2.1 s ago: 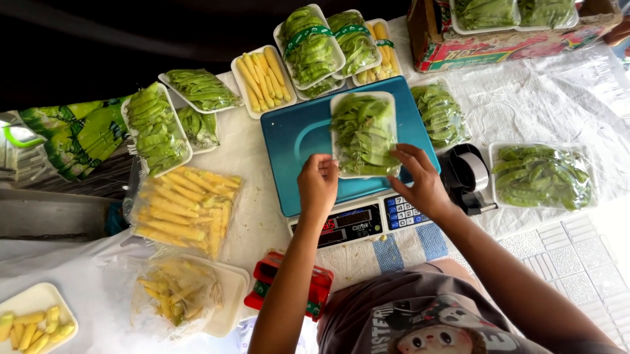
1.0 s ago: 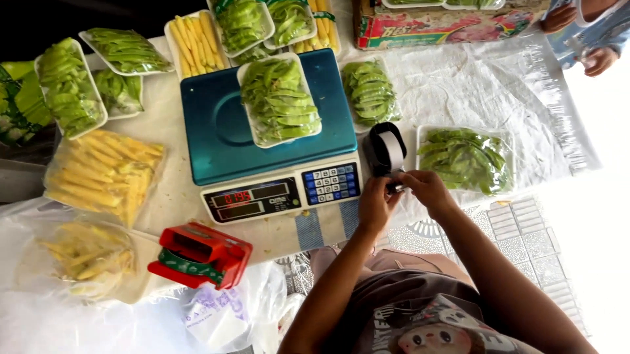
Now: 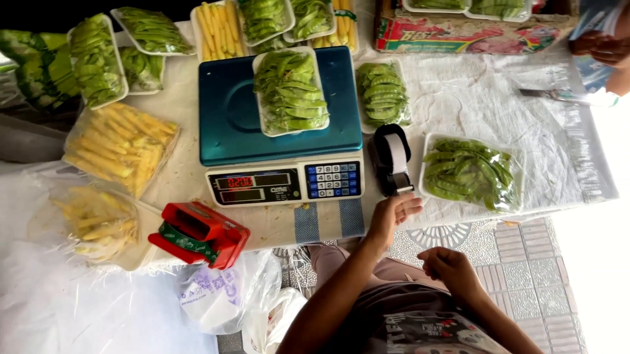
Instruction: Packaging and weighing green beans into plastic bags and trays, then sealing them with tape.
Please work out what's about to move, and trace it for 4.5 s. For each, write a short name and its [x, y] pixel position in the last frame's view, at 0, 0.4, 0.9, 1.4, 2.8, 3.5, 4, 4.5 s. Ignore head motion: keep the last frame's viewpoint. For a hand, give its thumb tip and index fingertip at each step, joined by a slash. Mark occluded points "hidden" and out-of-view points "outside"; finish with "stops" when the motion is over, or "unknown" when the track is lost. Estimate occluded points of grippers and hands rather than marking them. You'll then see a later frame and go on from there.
wrapped white tray of snow peas: [290, 90] [290, 90] [290, 90] [290, 90] [301, 98] [298, 92] [308, 69] [317, 66]
strip of clear tape: hidden hidden hidden [290, 150] [301, 147] [302, 140] [302, 128] hidden
left hand: [406, 195]/[418, 196] [412, 195]/[416, 200] [353, 187]/[348, 163] [279, 100]/[281, 98] [265, 74]/[254, 82] [257, 51]/[261, 68] [243, 31]/[243, 31] [219, 8]/outside
right hand: [424, 254]/[419, 261] [424, 256]/[418, 260] [367, 236]/[362, 240] [300, 171]/[298, 176] [300, 164]/[297, 170] [299, 160]/[296, 166] [299, 143]/[298, 146] [299, 111]/[300, 114]

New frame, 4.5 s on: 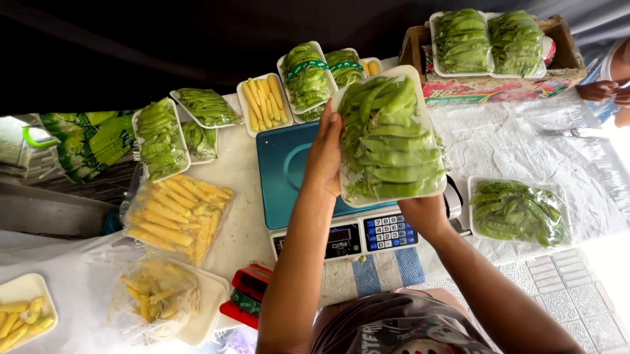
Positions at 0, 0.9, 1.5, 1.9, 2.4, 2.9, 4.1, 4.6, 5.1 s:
wrapped white tray of snow peas: [390, 138] [433, 191] [410, 176] [404, 162] [395, 172] [400, 184] [384, 190] [352, 185] [343, 167]
left hand: [336, 109]/[328, 93] [381, 146]/[378, 108] [354, 148]/[345, 108] [360, 181]/[357, 146] [365, 245]/[331, 173] [366, 255]/[323, 187] [308, 244]/[316, 200] [320, 169]/[325, 176] [317, 165]/[319, 170]
right hand: [381, 179]/[380, 181] [445, 158]/[436, 158] [482, 145]/[441, 131] [440, 178]/[417, 149] [438, 206]/[411, 159] [426, 239]/[417, 178] [417, 234]/[404, 185] [366, 179]/[369, 180] [404, 184]/[404, 174]

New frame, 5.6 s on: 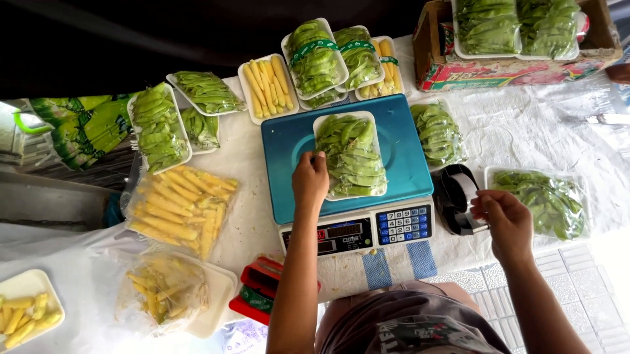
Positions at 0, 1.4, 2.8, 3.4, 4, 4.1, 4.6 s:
strip of green printed tape: hidden hidden [284, 313] [303, 322] [355, 337] stops
left hand: [320, 152]/[321, 159] [194, 267]/[204, 281] [311, 323]/[300, 318] [312, 314]/[300, 307] [310, 322]/[320, 331] [307, 329]/[322, 319] [311, 323]/[319, 317]
right hand: [483, 199]/[475, 196] [412, 190]/[404, 185] [294, 318]/[302, 326] [325, 333]/[333, 334] outside outside [400, 352]/outside

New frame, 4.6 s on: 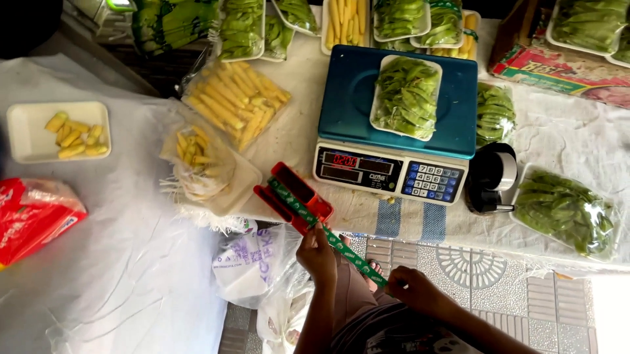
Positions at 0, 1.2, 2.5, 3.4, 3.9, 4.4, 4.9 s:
wrapped white tray of snow peas: [407, 96] [407, 96] [407, 96] [407, 96] [407, 95] [412, 74] [409, 87]
strip of green printed tape: [352, 257] [415, 103] [407, 105] [405, 108] [407, 107] [410, 98] [415, 100]
left hand: [318, 227]/[326, 226] [373, 91]/[352, 76] [364, 97]/[363, 98] [368, 103]/[357, 99] [375, 93]/[373, 106] [378, 61]/[378, 71] [373, 83]/[375, 86]
right hand: [386, 287]/[397, 293] [474, 120]/[470, 123] [456, 118]/[451, 121] [442, 121]/[435, 104] [443, 122]/[437, 104] [448, 107]/[446, 89] [460, 95]/[459, 99]

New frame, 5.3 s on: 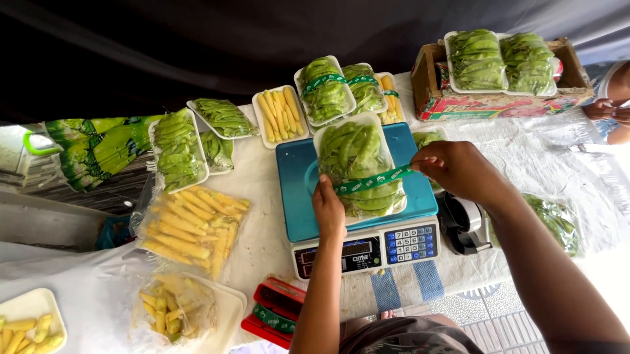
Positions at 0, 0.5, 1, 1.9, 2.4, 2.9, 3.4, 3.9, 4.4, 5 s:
wrapped white tray of snow peas: [359, 167] [366, 173] [374, 169] [416, 180] [418, 175] [440, 186] [439, 201] [411, 225] [358, 137] [386, 96]
strip of green printed tape: [372, 181] [376, 187] [382, 187] [414, 172] [412, 180] [424, 204] [421, 214] [403, 224] [349, 117] [385, 80]
left hand: [323, 174]/[325, 172] [330, 178]/[336, 170] [335, 176]/[337, 168] [520, 324]/[515, 268] unknown
right hand: [419, 165]/[414, 161] [402, 168]/[399, 169] [439, 175]/[421, 163] [454, 164]/[412, 165] [467, 171]/[422, 159] [509, 205]/[456, 170] [507, 242]/[458, 185] [470, 212]/[434, 208] [422, 213]/[408, 198] [462, 247]/[454, 239]

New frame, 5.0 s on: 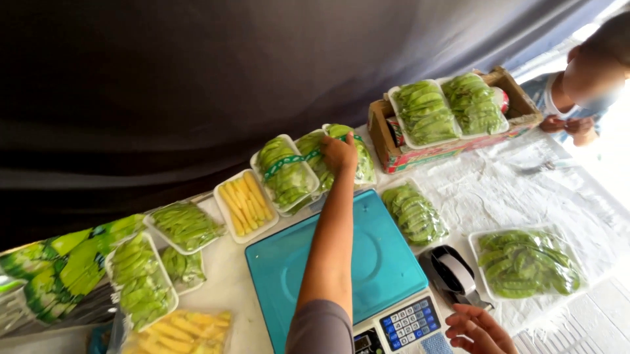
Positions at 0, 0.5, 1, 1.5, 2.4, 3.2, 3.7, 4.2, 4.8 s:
smaller wrapped tray of snow peas: [413, 213] [413, 213] [413, 213] [408, 210] [347, 259] [320, 267] [320, 267] [320, 267] [323, 261]
left hand: [349, 131]/[327, 138] [350, 148]/[330, 145] [434, 229]/[424, 223] [412, 297]/[407, 287] [296, 265]/[304, 255] [230, 267]/[226, 260] outside [198, 321]/[191, 316] [290, 271]/[278, 261]
right hand: [465, 319]/[455, 308] [605, 271]/[606, 270] [440, 216]/[437, 216] [427, 205]/[422, 208] [382, 287]/[378, 270] unknown

